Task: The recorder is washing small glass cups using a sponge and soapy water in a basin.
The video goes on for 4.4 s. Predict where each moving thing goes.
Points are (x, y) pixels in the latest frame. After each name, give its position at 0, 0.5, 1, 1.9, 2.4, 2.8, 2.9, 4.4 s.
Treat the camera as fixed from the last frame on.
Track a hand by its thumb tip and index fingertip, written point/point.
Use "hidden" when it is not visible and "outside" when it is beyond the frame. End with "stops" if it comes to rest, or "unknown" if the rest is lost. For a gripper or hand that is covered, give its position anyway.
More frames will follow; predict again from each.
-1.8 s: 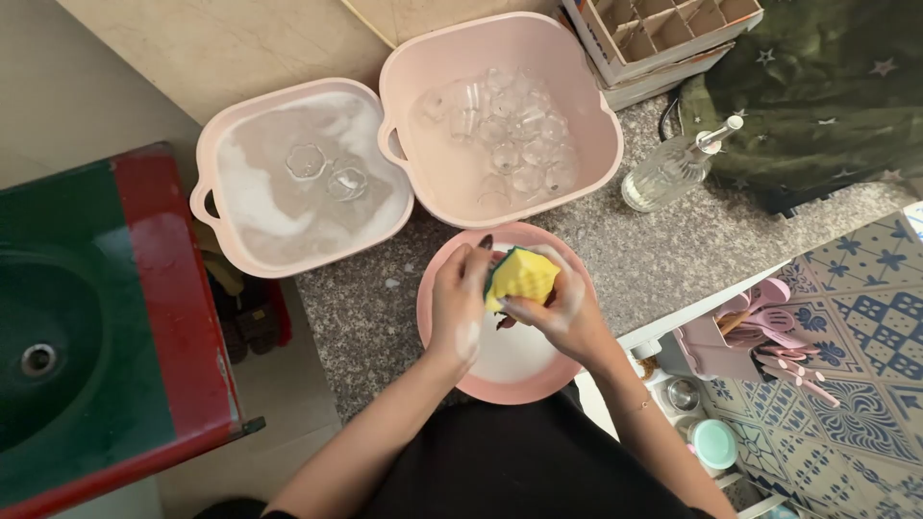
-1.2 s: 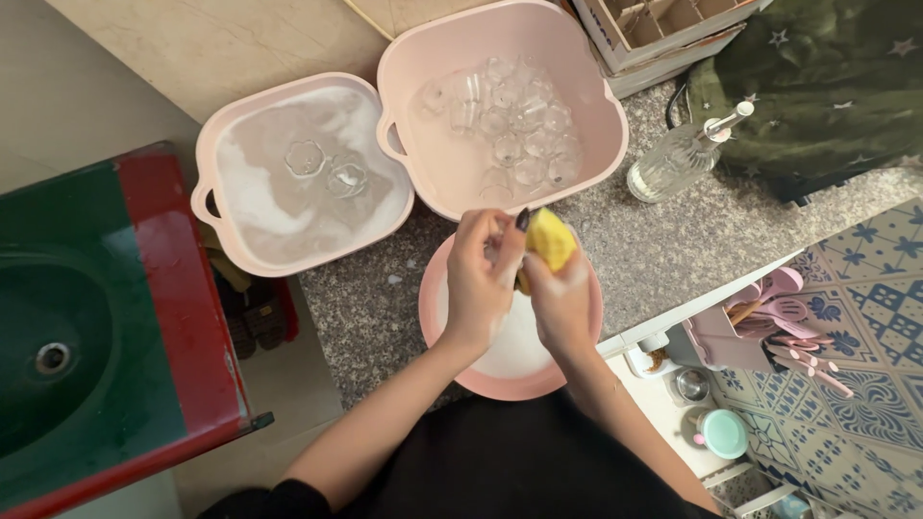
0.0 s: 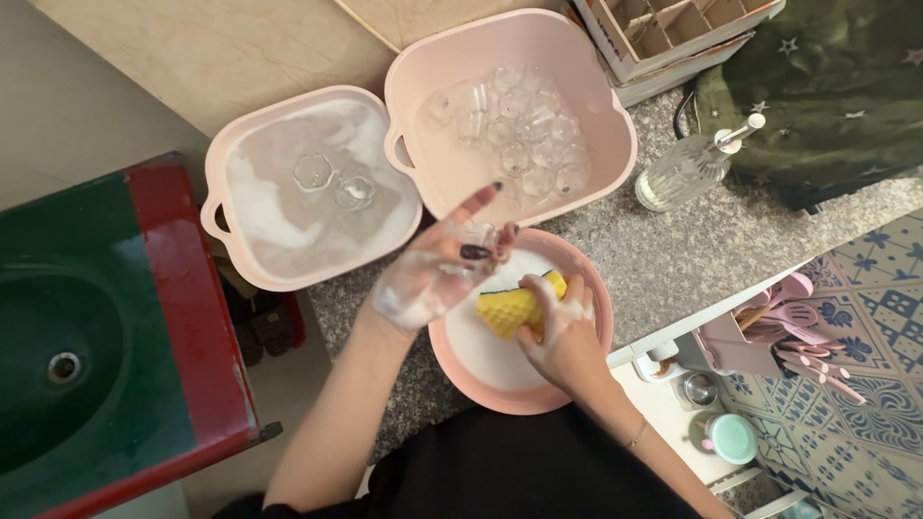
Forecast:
yellow and green sponge: (516, 306) (538, 310) (582, 289) (529, 269) (533, 277) (527, 288) (530, 288) (534, 298)
small clear glass cup: (477, 248) (491, 266) (502, 255) (493, 265) (470, 243) (485, 268) (489, 276) hidden
left hand: (470, 264)/(491, 190) (483, 232)/(537, 250) (483, 231)/(514, 232) (469, 237)/(493, 239) (447, 219)/(478, 217) (480, 235)/(507, 239) (483, 242)/(508, 246) (447, 115)/(456, 97)
right hand: (524, 331)/(524, 281) (526, 334)/(537, 277) (591, 295)/(608, 239) (519, 292)/(537, 234) (538, 295)/(533, 251) (515, 284)/(519, 252) (524, 276)/(530, 244) (539, 297)/(547, 268)

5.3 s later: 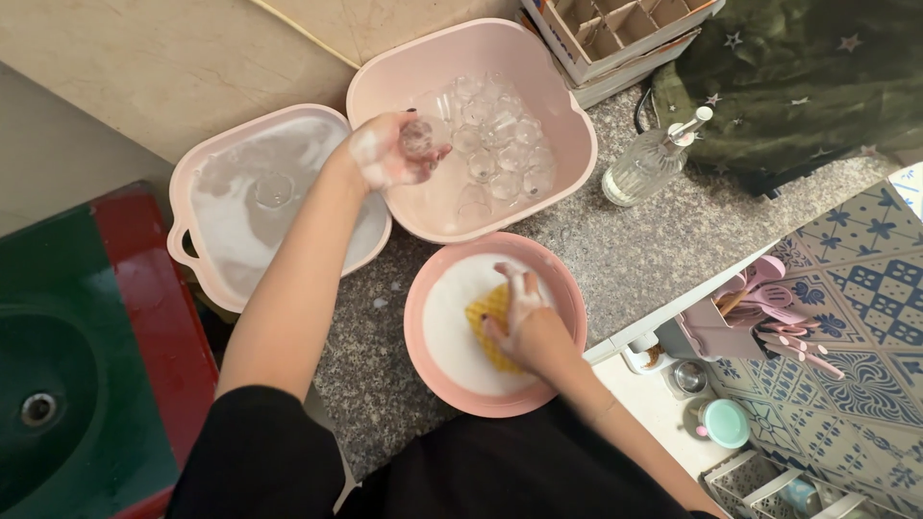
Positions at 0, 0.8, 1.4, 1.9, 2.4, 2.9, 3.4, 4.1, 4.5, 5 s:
yellow and green sponge: (495, 326) (486, 297) (495, 294) (502, 314) (501, 321) (495, 313) (484, 314) (496, 295) (517, 318) (509, 287)
small clear glass cup: (417, 140) (456, 284) (468, 291) (473, 299) (470, 306) (476, 300) (468, 300) hidden hidden (473, 291)
left hand: (418, 118)/(438, 132) (433, 249)/(463, 272) (452, 263)/(471, 291) (458, 261)/(477, 278) (456, 269)/(476, 279) (457, 269)/(473, 290) (444, 270)/(484, 292) (463, 255)/(481, 276) (481, 279)/(477, 277) (455, 267)/(467, 268)
right hand: (490, 321)/(500, 267) (482, 330)/(477, 297) (482, 318)/(485, 284) (490, 324)/(480, 306) (497, 319)/(483, 298) (496, 327)/(488, 312) (497, 321)/(482, 300) (500, 305)/(504, 296) (505, 301)/(497, 303) (497, 298)/(511, 247)

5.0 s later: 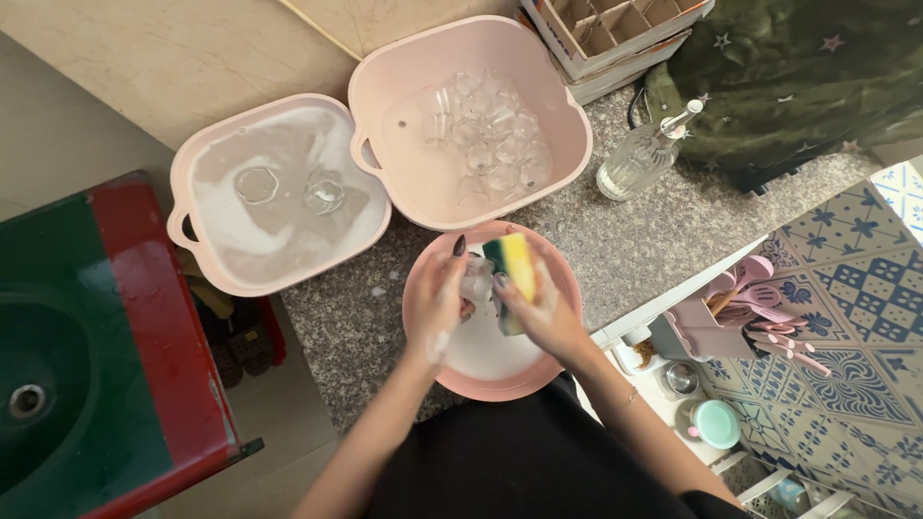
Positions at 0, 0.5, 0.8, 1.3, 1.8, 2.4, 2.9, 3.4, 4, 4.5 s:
yellow and green sponge: (512, 277) (495, 289) (477, 283) (495, 320) (533, 297) (515, 302) (508, 329) (496, 296) (507, 311) (499, 297)
small clear glass cup: (477, 278) (463, 284) (451, 276) (460, 279) (470, 282) (486, 278) hidden hidden hidden (476, 285)
left hand: (460, 255)/(471, 257) (456, 247)/(470, 247) (435, 247)/(442, 256) (478, 265)/(469, 258) (451, 250)/(477, 254) (488, 275)/(492, 258) (473, 254)/(503, 265) (464, 242)/(457, 198) (475, 253)/(510, 244) (436, 237)/(489, 221)
right hand: (500, 287)/(514, 238) (494, 317)/(476, 257) (474, 320)/(455, 267) (480, 301)/(495, 293) (541, 258)/(535, 245) (498, 292)/(487, 275) (495, 274)/(479, 276) (475, 289)/(463, 275) (485, 288)/(482, 294) (482, 294)/(471, 270)

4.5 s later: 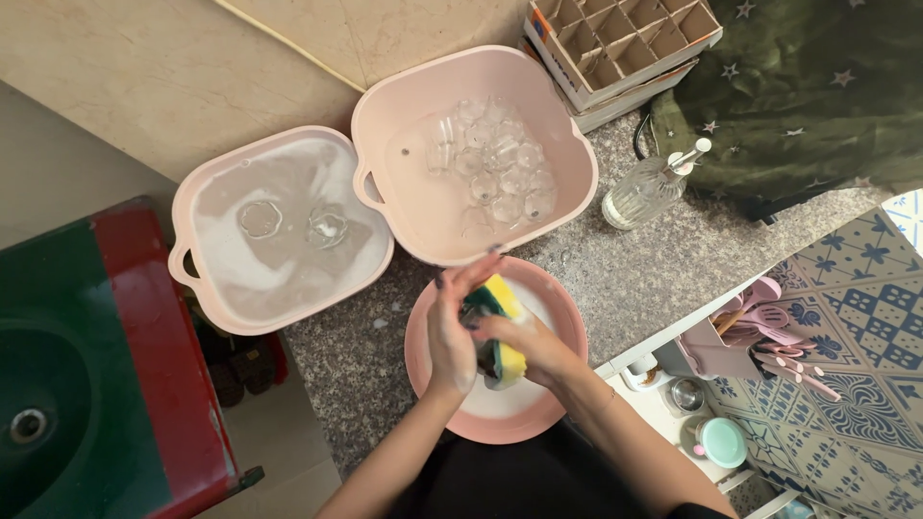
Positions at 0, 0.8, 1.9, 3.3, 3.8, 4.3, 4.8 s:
yellow and green sponge: (499, 330) (492, 336) (539, 313) (493, 310) (497, 329) (492, 325) (521, 322)
small clear glass cup: (475, 323) (460, 320) (465, 307) (480, 313) (477, 323) (432, 310) (489, 327)
left hand: (434, 275)/(488, 255) (430, 268)/(476, 257) (446, 267)/(482, 280) (471, 284)/(476, 308) (468, 298)/(466, 296) (459, 303)/(446, 299) (473, 314)/(474, 299)
right hand: (481, 328)/(470, 302) (500, 339)/(481, 260) (535, 293)/(523, 265) (502, 318)/(502, 316) (497, 324)/(490, 330) (511, 344)/(503, 304) (512, 315)/(500, 307)

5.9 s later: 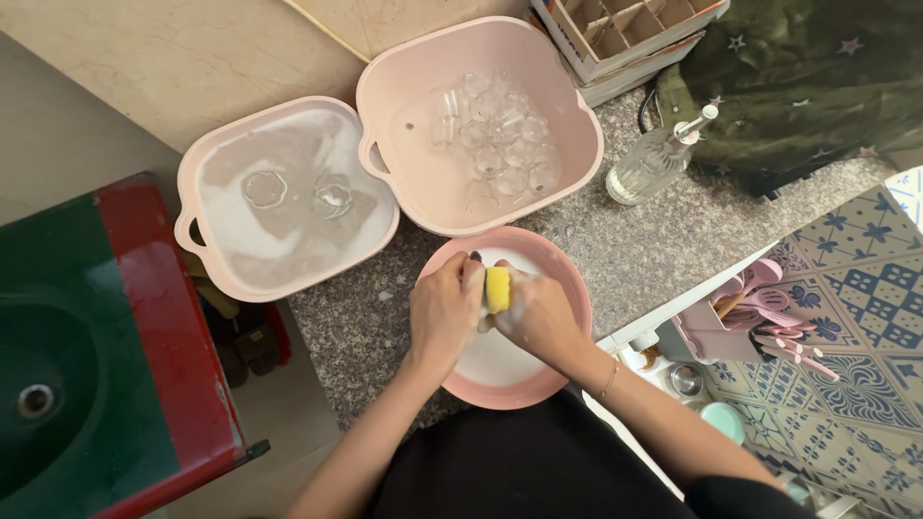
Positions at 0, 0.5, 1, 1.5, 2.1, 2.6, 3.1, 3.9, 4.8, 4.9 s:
yellow and green sponge: (496, 290) (507, 295) (504, 300) (514, 273) (504, 270) (544, 258) (498, 268) (505, 298) (507, 287) (506, 287)
small clear glass cup: hidden hidden hidden (484, 274) (477, 269) (478, 263) (463, 267) (481, 273) stops
left hand: (472, 258)/(471, 278) (489, 261)/(478, 261) (481, 262)/(482, 269) (489, 248)/(485, 267) (455, 246)/(473, 248) (455, 237)/(485, 264) (446, 230)/(469, 256) (502, 264)/(481, 279) (490, 266)/(486, 251) (489, 266)/(483, 251)
right hand: (482, 315)/(494, 286) (495, 289)/(486, 295) (495, 299)/(487, 300) (501, 278)/(508, 260) (507, 286)/(511, 223) (550, 266)/(564, 213) (535, 267)/(519, 266) (500, 288)/(489, 278) (493, 283)/(486, 260) (499, 291)/(489, 265)

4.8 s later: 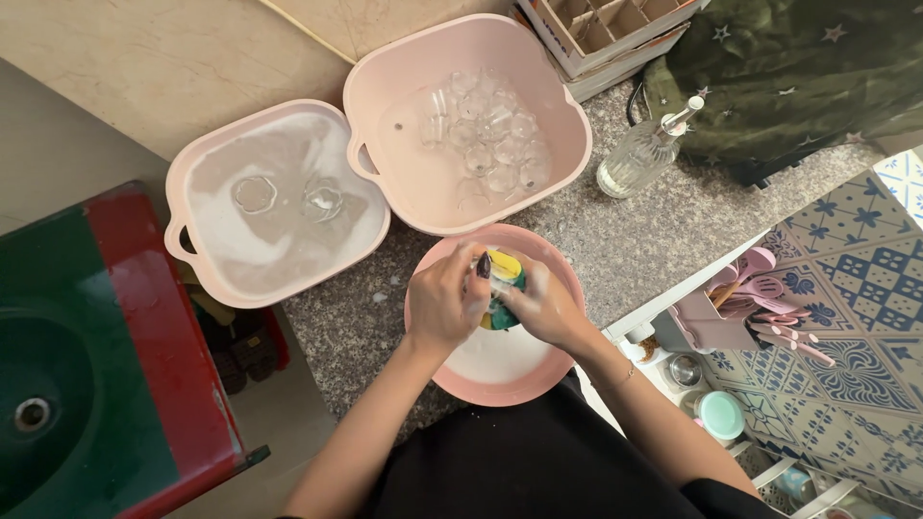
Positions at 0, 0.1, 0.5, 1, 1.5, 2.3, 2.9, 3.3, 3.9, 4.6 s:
yellow and green sponge: (502, 288) (500, 288) (500, 291) (496, 294) (505, 304) (513, 292) (510, 304) (508, 293) (462, 306) (457, 300)
left hand: (483, 268)/(480, 254) (483, 269)/(477, 254) (480, 263)/(475, 250) (473, 261)/(480, 248) (477, 251)/(482, 219) (484, 251)/(489, 264) (501, 293)/(483, 260) (500, 288)/(479, 256) (303, 203)/(274, 194) (303, 224)/(264, 192)
right hand: (487, 285)/(480, 262) (493, 292)/(483, 267) (499, 293)/(508, 278) (495, 297)/(491, 265) (493, 289)/(490, 296) (494, 289)/(492, 253) (506, 298)/(490, 276) (501, 289)/(487, 273) (460, 318)/(470, 255) (402, 116)/(398, 103)

